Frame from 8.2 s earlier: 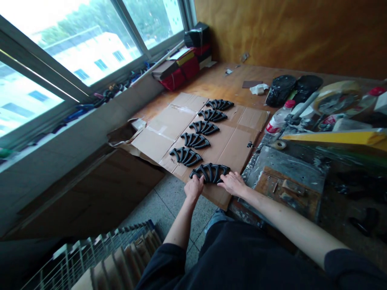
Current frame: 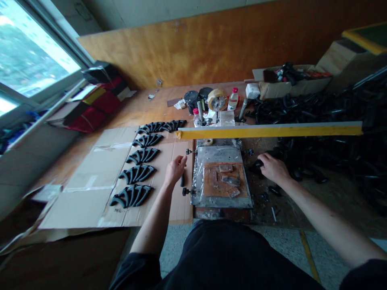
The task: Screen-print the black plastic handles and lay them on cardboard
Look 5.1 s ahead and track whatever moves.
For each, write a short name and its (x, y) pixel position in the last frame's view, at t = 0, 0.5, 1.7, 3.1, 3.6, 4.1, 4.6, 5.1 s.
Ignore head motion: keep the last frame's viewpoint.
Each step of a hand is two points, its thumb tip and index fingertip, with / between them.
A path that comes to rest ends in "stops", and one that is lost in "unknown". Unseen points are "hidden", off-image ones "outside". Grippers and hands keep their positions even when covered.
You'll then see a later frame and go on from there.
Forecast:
screen-printing frame with yellow edge: (260, 131) (260, 131) (259, 137) (231, 175) (258, 134) (255, 134) (255, 134) (249, 153)
ink-covered squeegee: (227, 118) (227, 118) (227, 118) (227, 181) (225, 123) stops
black plastic handle: (259, 164) (308, 148) (225, 175) hidden (226, 175) (198, 179) (174, 177) (172, 180)
black plastic handle: hidden hidden hidden hidden hidden hidden (256, 163) (222, 175)
left hand: (187, 156)/(188, 162) (195, 152)/(196, 156) (190, 134)/(201, 145) (206, 179)/(203, 171) (187, 137)/(200, 138) (200, 177)/(203, 183) (179, 175)/(176, 185) (187, 145)/(203, 147)
right hand: (262, 165)/(257, 161) (304, 147)/(302, 145) (228, 179)/(222, 174) (226, 180)/(221, 178) (255, 147)/(255, 150) (236, 174)/(235, 176) (258, 165)/(249, 160) (233, 172)/(233, 168)

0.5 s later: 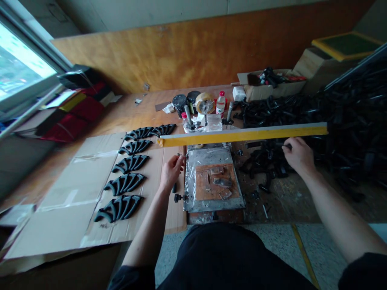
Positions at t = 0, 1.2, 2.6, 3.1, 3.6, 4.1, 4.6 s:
screen-printing frame with yellow edge: (238, 135) (242, 139) (221, 177) (241, 136) (239, 136) (239, 136) (235, 155)
ink-covered squeegee: (214, 122) (214, 122) (215, 184) (209, 128) stops
black plastic handle: (288, 147) (214, 177) hidden (215, 178) (188, 183) (164, 184) (159, 188)
black plastic handle: hidden hidden hidden hidden hidden (244, 164) (211, 179)
left hand: (183, 157)/(185, 160) (175, 140)/(188, 149) (197, 183)/(194, 175) (173, 142)/(187, 142) (190, 181)/(195, 188) (170, 181)/(167, 192) (174, 150)/(191, 152)
right hand: (286, 146)/(284, 143) (219, 181)/(213, 177) (217, 182)/(212, 180) (243, 147)/(243, 151) (226, 175)/(225, 177) (247, 165)/(238, 160) (224, 174)/(224, 170)

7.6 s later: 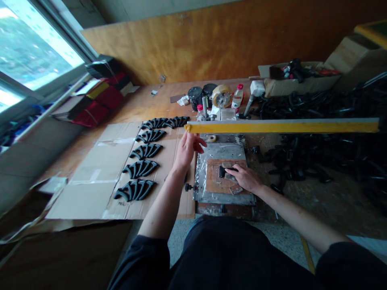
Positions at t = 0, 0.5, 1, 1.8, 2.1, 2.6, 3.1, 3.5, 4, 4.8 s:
screen-printing frame with yellow edge: (269, 126) (235, 172) (234, 171) (256, 151) (270, 124) (270, 124) (270, 124) (252, 155) (235, 171) (235, 171)
ink-covered squeegee: (229, 114) (229, 114) (231, 180) (228, 114) (228, 114) (228, 114) (228, 114) (228, 114) (228, 157) (228, 147)
black plastic handle: (225, 172) hidden hidden (228, 174) (229, 170) (164, 186) (167, 185) stops
left hand: (189, 131)/(201, 133) (208, 176)/(204, 167) (208, 176)/(206, 170) (188, 140)/(207, 143) (209, 152)/(216, 154) (171, 181)/(177, 188) unknown
right hand: (234, 174)/(225, 170) (252, 148)/(253, 138) (237, 179)/(232, 182) (262, 137)/(260, 139) (231, 172)/(233, 172) (274, 172)/(267, 169) (239, 169)/(231, 166) (240, 171)/(234, 164) (229, 162)/(226, 159) (230, 151)/(226, 139)

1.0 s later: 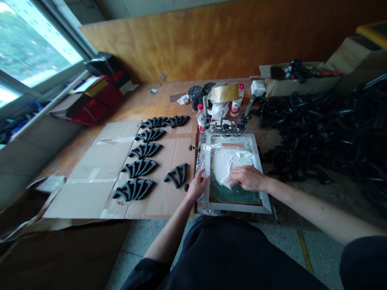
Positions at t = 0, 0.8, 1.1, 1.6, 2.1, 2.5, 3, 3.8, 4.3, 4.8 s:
screen-printing frame with yellow edge: (234, 172) (257, 153) (271, 125) (271, 125) (271, 125) (253, 156) (234, 171) (235, 172) (269, 127) (269, 126)
ink-covered squeegee: (231, 181) (228, 114) (228, 114) (228, 114) (228, 114) (228, 114) (227, 157) (228, 147) (231, 116) (231, 116)
black plastic handle: hidden (228, 175) (229, 171) (163, 186) (165, 185) stops
black plastic handle: hidden hidden hidden hidden (229, 170) hidden hidden hidden (228, 171) (167, 186)
left hand: (207, 177)/(205, 170) (188, 140)/(206, 143) (209, 153)/(216, 155) (170, 181)/(176, 188) unknown
right hand: (236, 180)/(231, 183) (263, 138)/(260, 139) (231, 173)/(233, 172) (273, 173)/(266, 170) (239, 170)/(230, 167) (240, 172)/(234, 165) (228, 162)/(226, 160) (229, 152)/(226, 139) (237, 170)/(239, 169) (269, 181)/(260, 181)

